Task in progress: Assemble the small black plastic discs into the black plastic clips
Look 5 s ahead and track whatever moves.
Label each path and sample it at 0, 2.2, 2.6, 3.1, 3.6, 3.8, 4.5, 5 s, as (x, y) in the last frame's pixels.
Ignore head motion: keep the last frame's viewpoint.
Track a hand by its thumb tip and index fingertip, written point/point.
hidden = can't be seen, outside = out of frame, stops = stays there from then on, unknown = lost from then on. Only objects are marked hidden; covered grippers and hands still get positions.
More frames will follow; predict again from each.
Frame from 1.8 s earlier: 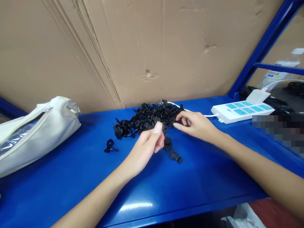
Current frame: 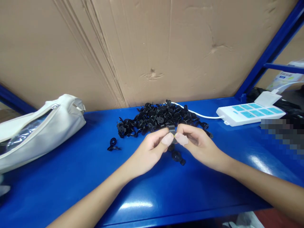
black plastic clip: (172, 131) (171, 141) (168, 142) (169, 145) hidden hidden hidden hidden
black plastic clip: hidden (194, 131) (195, 131) (186, 126) (172, 128) (173, 135) (174, 142) (168, 137)
left hand: (173, 136)/(171, 148) (177, 145)/(165, 156) (173, 146)/(159, 155) (161, 132)/(153, 145) (165, 122)/(177, 134) (174, 133)/(177, 137) (174, 139)/(171, 137) (167, 131)/(165, 132)
right hand: (175, 135)/(183, 145) (201, 123)/(194, 120) (193, 134)/(197, 138) (189, 125)/(189, 127) (177, 135)/(177, 130) (177, 139)/(176, 127) (176, 136)/(171, 127) (179, 135)/(174, 137)

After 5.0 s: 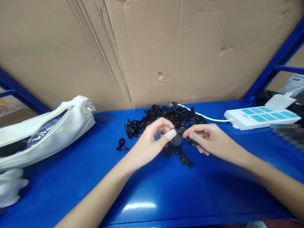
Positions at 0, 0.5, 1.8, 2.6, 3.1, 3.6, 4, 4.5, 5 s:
black plastic clip: (177, 138) (178, 143) (182, 135) (181, 137) (182, 133) (181, 134) (181, 131) (182, 135) (185, 136)
left hand: (176, 132)/(174, 133) (180, 134)/(179, 136) (184, 141)/(176, 150) (187, 143)/(177, 152) (182, 135)/(179, 130) (185, 139)/(181, 125) (184, 138)/(182, 135) (188, 141)/(180, 134) (186, 138)/(180, 153)
right hand: (188, 136)/(183, 138) (178, 148)/(184, 153) (182, 148)/(192, 152) (193, 128)/(189, 126) (189, 133)/(182, 129) (186, 139)/(186, 136) (184, 136)/(188, 129) (186, 140)/(191, 153) (188, 141)/(193, 153)

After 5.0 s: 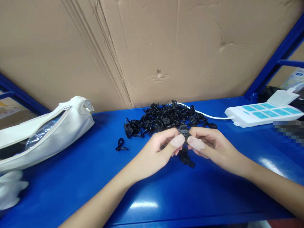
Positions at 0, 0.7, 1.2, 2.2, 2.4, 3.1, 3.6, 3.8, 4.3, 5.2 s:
black plastic clip: (184, 135) (183, 134) (182, 131) (179, 146) hidden hidden hidden hidden hidden hidden
black plastic clip: hidden hidden hidden (193, 122) (188, 124) (185, 127) (178, 130) (175, 126) (178, 128) (182, 128)
black plastic clip: hidden hidden hidden (198, 120) (194, 120) (190, 120) (201, 114) (196, 119) (200, 139) (194, 143)
left hand: (185, 138)/(179, 153) (184, 138)/(179, 153) (181, 131)/(177, 150) (178, 141)/(162, 152) (185, 141)/(177, 129) (183, 139)/(186, 145) (181, 137)/(183, 135) (181, 132)/(173, 115) (183, 134)/(176, 129) (180, 131)/(182, 138)
right hand: (187, 140)/(193, 152) (186, 140)/(194, 153) (186, 138)/(180, 130) (195, 120)/(186, 117) (191, 126)/(184, 123) (188, 125)/(179, 120) (204, 108)/(201, 116) (198, 115)/(195, 116) (182, 139)/(179, 129) (186, 133)/(186, 140)

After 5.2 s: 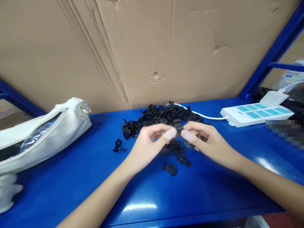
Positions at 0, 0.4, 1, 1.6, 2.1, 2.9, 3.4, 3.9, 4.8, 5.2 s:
black plastic clip: (178, 129) (178, 131) (176, 129) (176, 144) (176, 143) hidden hidden hidden hidden hidden
black plastic clip: (190, 143) (195, 140) (190, 142) (194, 150) (198, 151) (186, 146) (186, 145) (194, 139) (184, 136) (183, 143)
left hand: (176, 132)/(178, 138) (177, 136)/(176, 142) (176, 133)/(176, 141) (173, 142)/(173, 142) (171, 140)/(174, 142) (175, 131)/(175, 132) (182, 142)/(181, 138) (180, 142)/(177, 144) (179, 138)/(177, 132) (178, 139)/(176, 141)
right hand: (181, 134)/(182, 140) (180, 137)/(184, 144) (179, 134)/(180, 142) (208, 132)/(182, 155) (192, 122)/(192, 158) (178, 134)/(177, 142) (178, 138)/(183, 146) (178, 138)/(182, 142) (187, 127)/(174, 129) (183, 132)/(175, 141)

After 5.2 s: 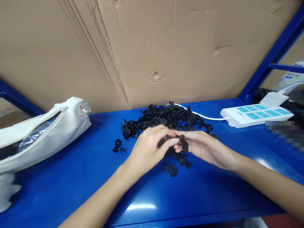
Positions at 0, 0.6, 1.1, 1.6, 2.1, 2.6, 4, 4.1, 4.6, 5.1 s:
black plastic clip: (183, 144) (178, 137) (180, 138) (181, 139) (176, 136) (177, 151) hidden hidden hidden hidden
black plastic clip: (213, 136) (213, 136) (213, 136) (213, 136) (213, 136) (212, 134) (176, 138) (175, 138) (186, 154) (176, 140)
left hand: (178, 140)/(176, 141) (174, 133)/(174, 142) (182, 142)/(179, 153) (182, 142)/(177, 154) (180, 136)/(175, 150) (178, 133)/(173, 149) (177, 136)/(173, 148) (176, 136)/(173, 148) (188, 151)/(183, 166) (180, 142)/(176, 154)
right hand: (183, 133)/(176, 141) (176, 140)/(177, 150) (179, 140)/(191, 150) (180, 142)/(189, 152) (198, 113)/(200, 125) (204, 124)/(222, 132) (179, 137)/(184, 148) (177, 139)/(186, 150) (182, 154)/(186, 167) (176, 147)/(176, 157)

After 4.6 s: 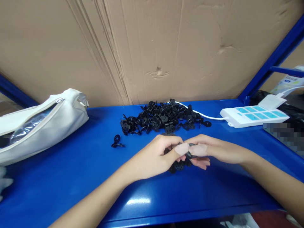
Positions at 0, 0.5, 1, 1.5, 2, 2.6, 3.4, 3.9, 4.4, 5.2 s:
black plastic clip: (190, 151) (179, 136) (183, 145) (183, 140) (179, 140) (174, 133) (182, 158) (181, 153) (175, 150) hidden
left hand: (190, 147)/(185, 162) (182, 139)/(178, 151) (185, 141)/(178, 161) (181, 142)/(179, 162) (177, 141)/(175, 157) (174, 135)/(167, 148) (176, 152)/(176, 174) (176, 149)/(177, 164) (158, 143)/(164, 151) (165, 132)/(167, 134)
right hand: (185, 151)/(187, 164) (178, 143)/(177, 154) (177, 152)/(179, 168) (176, 150)/(178, 164) (174, 149)/(178, 161) (171, 144)/(182, 147) (185, 157)/(188, 178) (182, 152)/(182, 168) (176, 145)/(176, 158) (169, 136)/(164, 127)

